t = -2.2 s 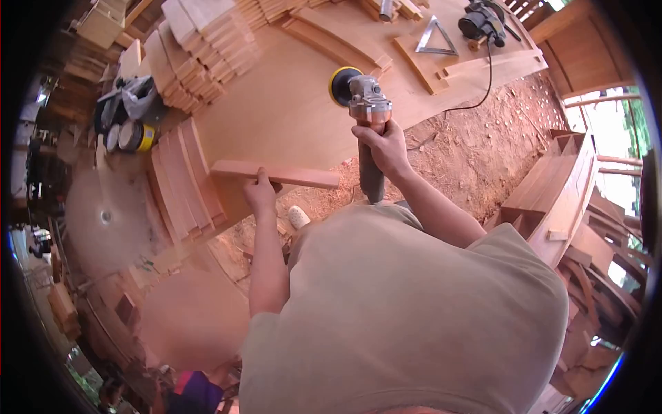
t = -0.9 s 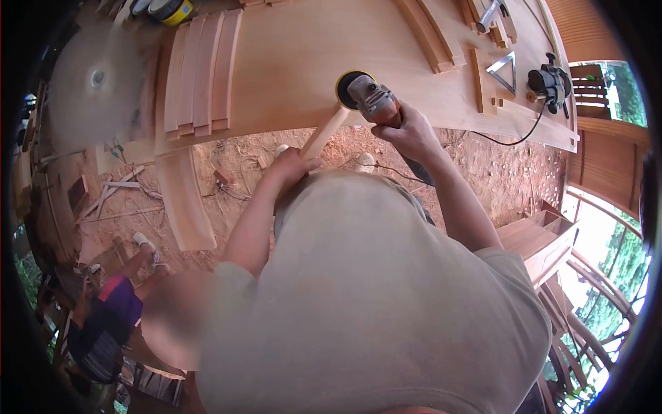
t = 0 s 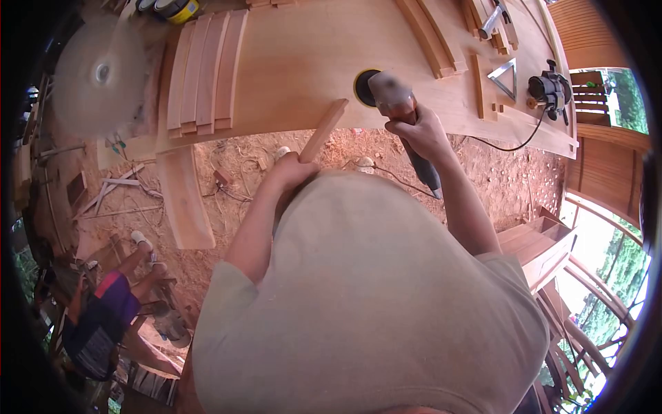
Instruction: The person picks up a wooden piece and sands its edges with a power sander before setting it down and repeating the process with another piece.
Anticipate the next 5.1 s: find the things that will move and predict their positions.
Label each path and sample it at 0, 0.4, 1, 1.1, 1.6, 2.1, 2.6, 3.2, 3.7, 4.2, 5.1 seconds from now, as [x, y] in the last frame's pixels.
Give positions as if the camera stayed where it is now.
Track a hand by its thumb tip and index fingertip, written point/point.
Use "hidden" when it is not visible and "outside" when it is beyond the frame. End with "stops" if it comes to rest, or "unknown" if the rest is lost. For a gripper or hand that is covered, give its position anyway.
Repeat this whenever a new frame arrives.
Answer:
power sander with yellow disc: [395, 103] [387, 111] [394, 104] [394, 104] [378, 107] [388, 100] [379, 115] [392, 107] [368, 115] [398, 94] [446, 127]
wooden slat: [321, 135] [319, 135] [320, 135] [319, 134] [318, 133] [315, 133] [317, 136] [316, 134] [314, 136] [307, 128] [236, 41]
left hand: [317, 165]/[303, 164] [309, 165]/[295, 163] [306, 165]/[293, 161] [307, 167]/[294, 161] [310, 153]/[300, 162] [309, 158]/[291, 159] [308, 170]/[296, 160] [301, 163]/[295, 160] [310, 155]/[300, 167] [301, 154]/[290, 158] [237, 57]/[228, 52]
right hand: [390, 125]/[396, 111] [385, 135]/[391, 122] [389, 127]/[396, 116] [391, 128]/[398, 116] [377, 132]/[383, 118] [381, 122]/[389, 113] [378, 141]/[386, 129] [387, 131]/[394, 119] [371, 142]/[379, 128] [384, 116]/[391, 111] [427, 141]/[431, 139]

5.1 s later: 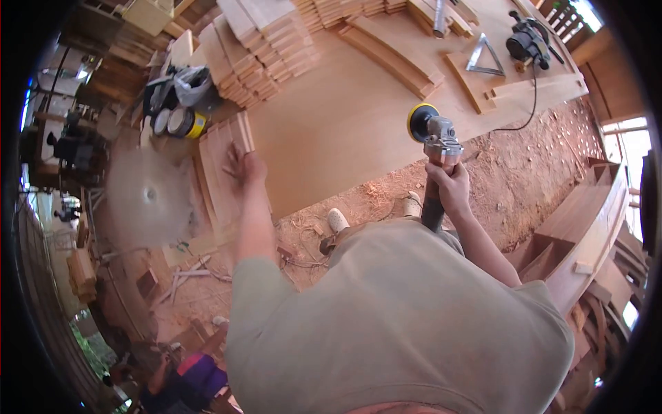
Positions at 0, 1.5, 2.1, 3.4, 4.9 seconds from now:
power sander with yellow disc: [442, 145] [418, 151] [379, 151] [349, 190] [379, 111]
wooden slat: [246, 143] [247, 165] stops
wooden slat: [398, 49] [346, 156] [345, 150] [346, 153] [345, 158]
left hand: [254, 153]/[246, 151] [335, 208]/[325, 202] [313, 192]/[325, 192] [312, 206]/[328, 196] [326, 194]/[323, 190]
right hand: [429, 167]/[434, 161] [418, 177]/[419, 160] [381, 172]/[386, 160] [359, 208]/[365, 190] [383, 127]/[387, 117]

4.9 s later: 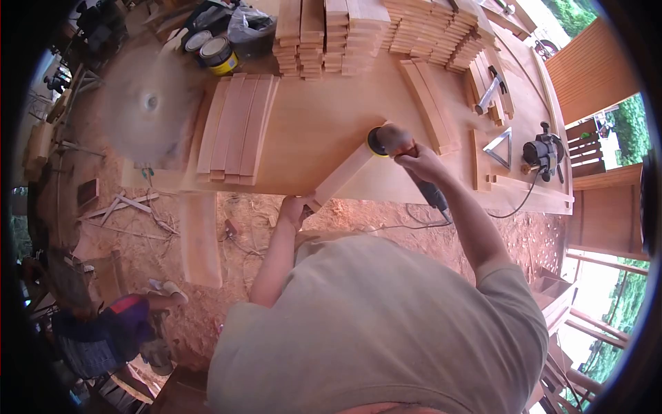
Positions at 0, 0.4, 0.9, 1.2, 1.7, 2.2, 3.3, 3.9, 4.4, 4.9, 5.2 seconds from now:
power sander with yellow disc: [399, 145] [407, 138] [352, 185] [356, 184] [425, 135] [383, 186] [359, 194] [417, 138] [411, 176] [355, 209] [332, 220]
left hand: [312, 192]/[308, 187] [315, 192]/[313, 189] [278, 176]/[305, 176] [270, 180]/[299, 175] [307, 192]/[308, 192] [311, 185]/[320, 196] [323, 187]/[325, 200] [320, 189]/[325, 198] [307, 196]/[316, 207] [302, 190]/[311, 192] [303, 191]/[313, 190]
right hand: [397, 160]/[401, 153] [402, 149]/[407, 147] [354, 203]/[358, 188] [357, 206]/[363, 188] [420, 148]/[422, 147] [381, 208]/[385, 194] [362, 216]/[366, 198] [412, 152]/[419, 150] [410, 188]/[410, 189] [360, 231]/[365, 213] [340, 243]/[345, 222]

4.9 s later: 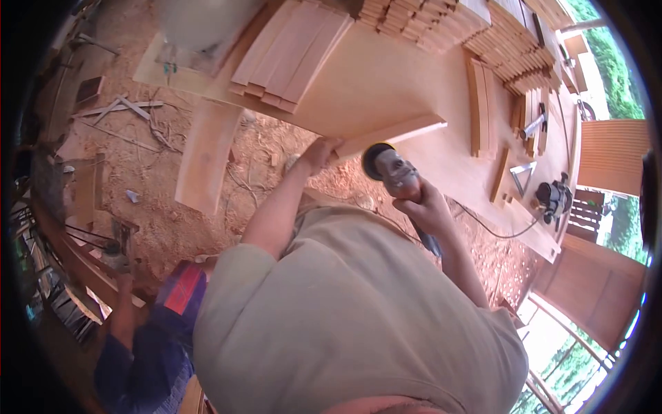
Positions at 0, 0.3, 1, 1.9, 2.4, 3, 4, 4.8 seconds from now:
power sander with yellow disc: [399, 177] [374, 180] [461, 141] [451, 171] [418, 161] [405, 147] [414, 148] [416, 149]
wooden slat: [391, 135] [391, 135] [383, 138] [383, 131] [369, 143] [365, 147] [356, 148] [377, 133]
left hand: [340, 138]/[346, 143] [340, 140]/[349, 142] [340, 137]/[344, 140] [347, 144]/[345, 146] [326, 152]/[336, 160] [324, 159]/[326, 170] [320, 154]/[327, 169] [333, 142]/[342, 146]
right hand: [400, 201]/[405, 184] [377, 206]/[384, 186] [456, 156]/[458, 155] [446, 188]/[447, 182] [411, 180]/[414, 170] [405, 168]/[403, 156] [412, 168]/[413, 162] [410, 166]/[411, 155]

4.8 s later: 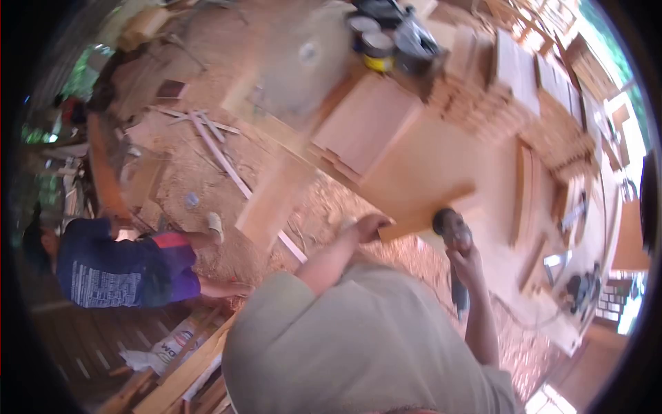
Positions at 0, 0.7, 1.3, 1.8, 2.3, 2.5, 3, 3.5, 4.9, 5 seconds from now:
power sander with yellow disc: [457, 234] [412, 250] [425, 239] [468, 224] [510, 232] [500, 248] [499, 256] [486, 230] [470, 229] [478, 236]
wooden slat: [427, 214] [435, 216] [436, 218] [427, 220] [431, 215] [429, 217] [426, 211] [407, 192] stops
left hand: [387, 215]/[394, 221] [381, 210]/[395, 216] [387, 220]/[392, 218] [393, 227]/[397, 215] [391, 224]/[386, 215] [387, 229]/[380, 227] [373, 213]/[376, 202] [350, 172]/[359, 168] [362, 170]/[376, 167] [357, 171]/[369, 166]
right hand: [449, 249]/[452, 239] [411, 269]/[421, 257] [421, 258]/[429, 247] [463, 241]/[469, 230] [504, 235]/[497, 238] [492, 252]/[487, 254] [484, 263]/[481, 261] [470, 244]/[469, 243] [462, 243]/[462, 239] [470, 248]/[470, 247]

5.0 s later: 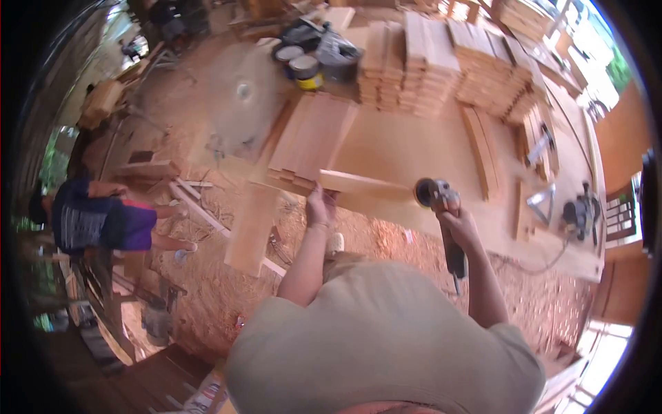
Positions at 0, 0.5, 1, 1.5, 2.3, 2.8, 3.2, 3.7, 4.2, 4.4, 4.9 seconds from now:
power sander with yellow disc: [444, 200] [477, 210] [455, 210] [423, 222] [410, 230] [405, 232] [382, 247] [441, 203] [484, 184] [468, 205] [407, 219]
wooden slat: [370, 186] [360, 199] [387, 224] [398, 207] [404, 207] [403, 206] [407, 205] [402, 208] [396, 209] [385, 216] [384, 197]
left hand: [314, 181]/[324, 174] [304, 195]/[313, 190] [360, 228]/[354, 232] [367, 216]/[371, 227] [378, 212]/[382, 225] [376, 212]/[379, 222] [379, 218]/[384, 227] [378, 217]/[379, 228] [367, 215]/[372, 226] [348, 230]/[353, 239] [338, 194]/[342, 201]
right hand: [440, 213]/[442, 213] [472, 223]/[469, 226] [450, 227]/[450, 225] [420, 241]/[426, 231] [407, 250]/[414, 237] [404, 255]/[412, 240] [388, 265]/[399, 255] [439, 224]/[444, 213] [479, 195]/[476, 193] [467, 221]/[467, 226] [409, 244]/[411, 229]

